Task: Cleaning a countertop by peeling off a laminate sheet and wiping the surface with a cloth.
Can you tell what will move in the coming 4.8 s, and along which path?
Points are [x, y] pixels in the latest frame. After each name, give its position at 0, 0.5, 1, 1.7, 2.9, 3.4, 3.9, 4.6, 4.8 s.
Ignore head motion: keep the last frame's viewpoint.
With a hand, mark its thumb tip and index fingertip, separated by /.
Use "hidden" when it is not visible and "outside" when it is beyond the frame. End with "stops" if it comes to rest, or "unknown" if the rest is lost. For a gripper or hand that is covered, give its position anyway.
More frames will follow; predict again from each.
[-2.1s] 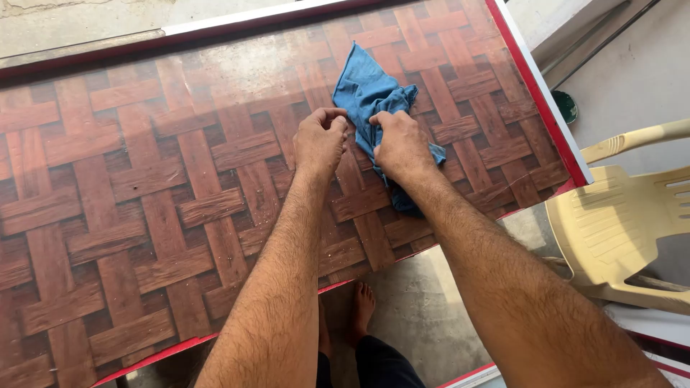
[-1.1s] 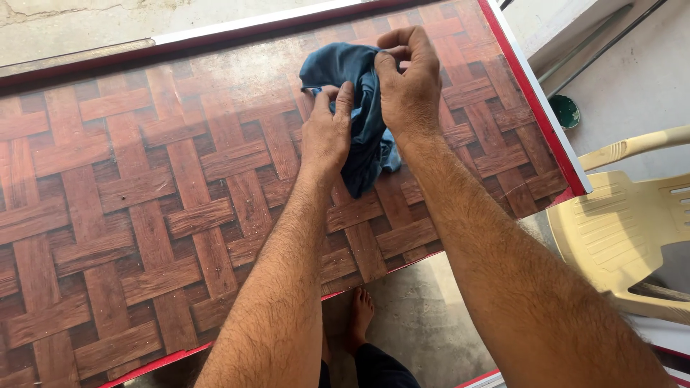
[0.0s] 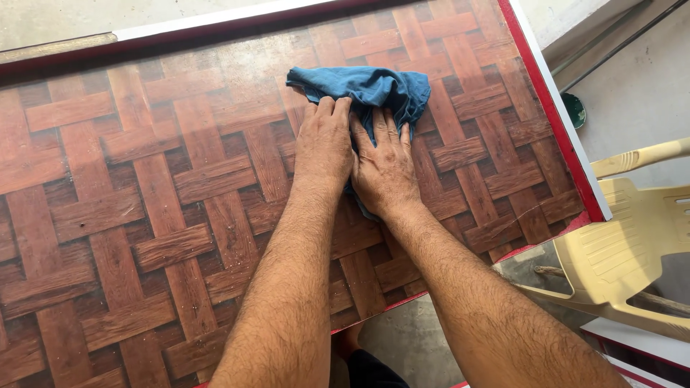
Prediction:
blue cloth: [364, 95] [361, 90] [344, 85] [334, 78] [340, 69] [341, 65] [357, 72] [336, 55] [432, 47]
left hand: [342, 131]/[346, 97] [344, 108]/[337, 90] [332, 94]/[316, 77] [327, 103]/[307, 95] [324, 101]/[309, 81] [321, 95]/[314, 91] [331, 106]/[310, 76] [326, 92]/[299, 68] [323, 98]/[301, 73]
right hand: [347, 149]/[354, 109] [347, 144]/[351, 108] [337, 135]/[338, 102] [334, 117]/[327, 90] [337, 116]/[331, 86] [335, 115]/[330, 87] [373, 105]/[369, 87] [344, 96]/[338, 74] [418, 68]/[427, 52]

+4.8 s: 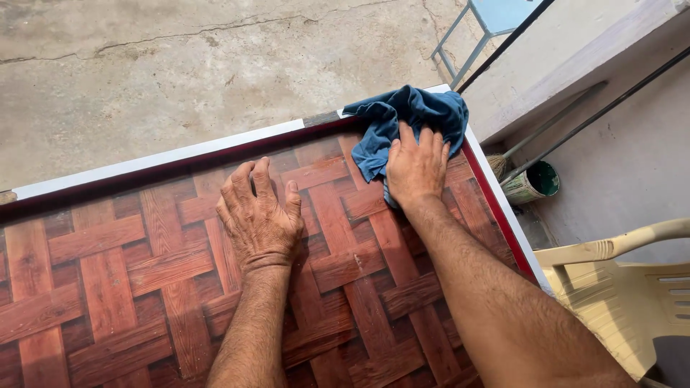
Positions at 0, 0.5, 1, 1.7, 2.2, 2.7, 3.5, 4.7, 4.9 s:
blue cloth: [404, 121] [343, 131] [266, 184] [378, 127] [337, 133] [356, 149] [230, 212] [293, 290] [295, 306]
left hand: [290, 186]/[265, 161] [270, 184]/[250, 161] [239, 184]/[229, 167] [209, 198]/[205, 179] [200, 187]/[196, 170] [198, 188]/[165, 159] [198, 267]/[180, 237] outside/[261, 341] outside/[276, 351]
right hand: [391, 143]/[400, 124] [351, 162]/[355, 137] [232, 251]/[227, 225] [331, 156]/[345, 133] [311, 157]/[317, 137] [324, 174]/[339, 145] [248, 265]/[218, 228] outside/[276, 319] outside/[286, 345]

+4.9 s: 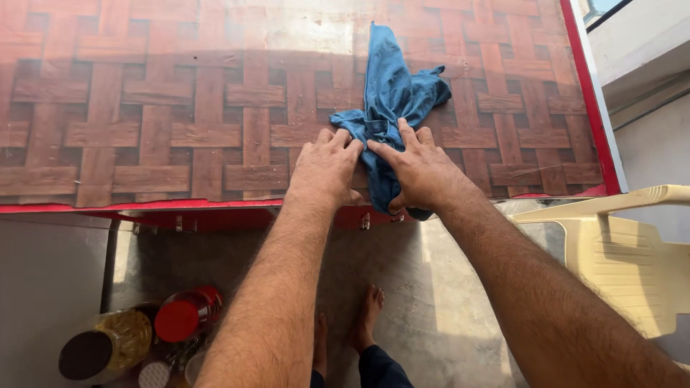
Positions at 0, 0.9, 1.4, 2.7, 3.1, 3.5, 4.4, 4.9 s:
blue cloth: [388, 108] [408, 122] [400, 70] [464, 99] [260, 120] [203, 165] [221, 134] [245, 131]
wood-weave patterned laminate sheet: [243, 92] [273, 85] [226, 70] [269, 85] [228, 73] [144, 86] [131, 87] [66, 106]
left hand: [355, 206]/[359, 145] [370, 196]/[377, 153] [366, 122]/[371, 120] [371, 163]/[376, 145] [226, 104]/[263, 98] [174, 147]/[179, 163] [171, 180]/[74, 186] [196, 119]/[218, 118]
right hand: [393, 216]/[368, 142] [405, 192]/[405, 182] [415, 107]/[427, 94] [478, 86]/[514, 69] [268, 139]/[260, 90] [225, 159]/[204, 136] [215, 47]/outside [254, 72]/[249, 62]

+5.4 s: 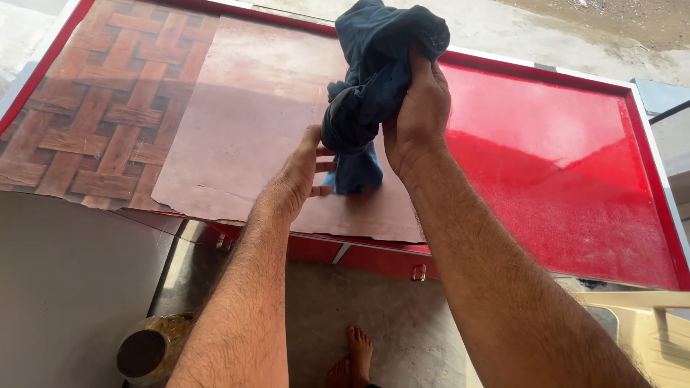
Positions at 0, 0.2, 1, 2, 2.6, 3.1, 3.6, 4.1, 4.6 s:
blue cloth: [372, 81] [364, 87] [326, 78] [317, 139] [388, 97] [301, 100] [344, 78] [223, 65] [263, 73]
left hand: [319, 122]/[336, 135] [327, 121]/[324, 121] [296, 64]/[311, 69] [281, 108]/[259, 108] [274, 85]/[246, 102] [276, 84]/[242, 92] [250, 77]/[214, 74] [247, 75]/[212, 75] [253, 92]/[229, 98]
right hand: [421, 40]/[392, 38] [408, 48]/[377, 44] [317, 88]/[328, 79] [310, 166]/[283, 154] [360, 118]/[362, 90] [296, 119]/[289, 105] [328, 98]/[340, 84] [241, 102]/[235, 76] [258, 98]/[266, 84]

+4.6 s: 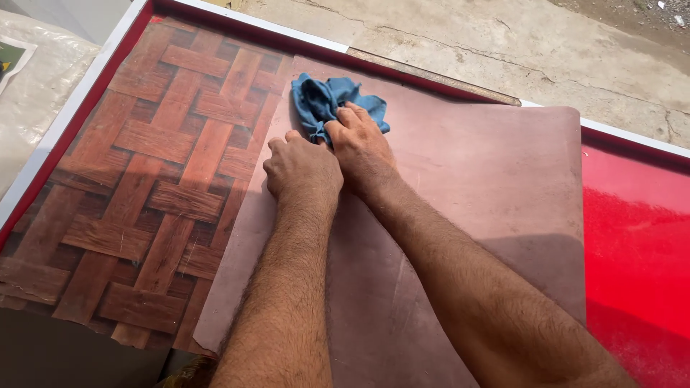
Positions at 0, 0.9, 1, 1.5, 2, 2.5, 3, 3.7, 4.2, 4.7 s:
blue cloth: [332, 106] [326, 122] [331, 122] [392, 96] [343, 194] [365, 165] [480, 121] [385, 160] [381, 212] [410, 190]
left hand: [325, 139]/[291, 141] [321, 174]/[294, 167] [324, 179]/[300, 169] [324, 191]/[299, 172] [310, 144]/[291, 158] [343, 148]/[290, 151] [341, 158]/[303, 130] [347, 169]/[344, 144] [347, 169]/[345, 139] [381, 167]/[356, 131]
right hand: [324, 137]/[335, 119] [308, 165]/[308, 128] [314, 165]/[309, 131] [366, 125]/[358, 106] [298, 236]/[287, 211] [336, 200]/[333, 172] [445, 148]/[459, 122] [361, 192]/[358, 166] [357, 243]/[352, 223] [408, 225]/[397, 202]

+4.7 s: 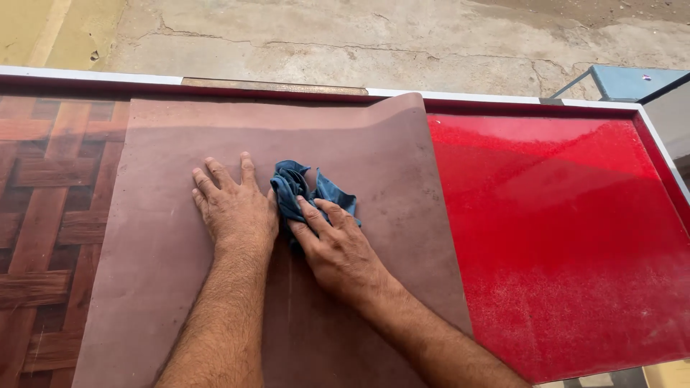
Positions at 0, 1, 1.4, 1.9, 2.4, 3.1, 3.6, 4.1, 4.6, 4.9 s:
blue cloth: [307, 197] [405, 142] [405, 191] [384, 252] [419, 230] [330, 271] [401, 224] [403, 201] [369, 225] [375, 217]
left hand: [279, 181]/[247, 152] [316, 209]/[316, 155] [314, 199]/[314, 154] [307, 195]/[314, 157] [304, 198]/[313, 160] [301, 194]/[308, 166] [294, 199]/[301, 164] [289, 218]/[297, 169] [337, 228]/[324, 183] [345, 225]/[331, 185]
right hand: [314, 231]/[299, 212] [413, 180]/[405, 151] [389, 237]/[402, 200] [371, 303]/[384, 257] [395, 273]/[402, 227] [304, 337]/[315, 271] [404, 253]/[419, 216] [402, 221]/[417, 184] [366, 252]/[374, 219] [370, 239]/[371, 209]

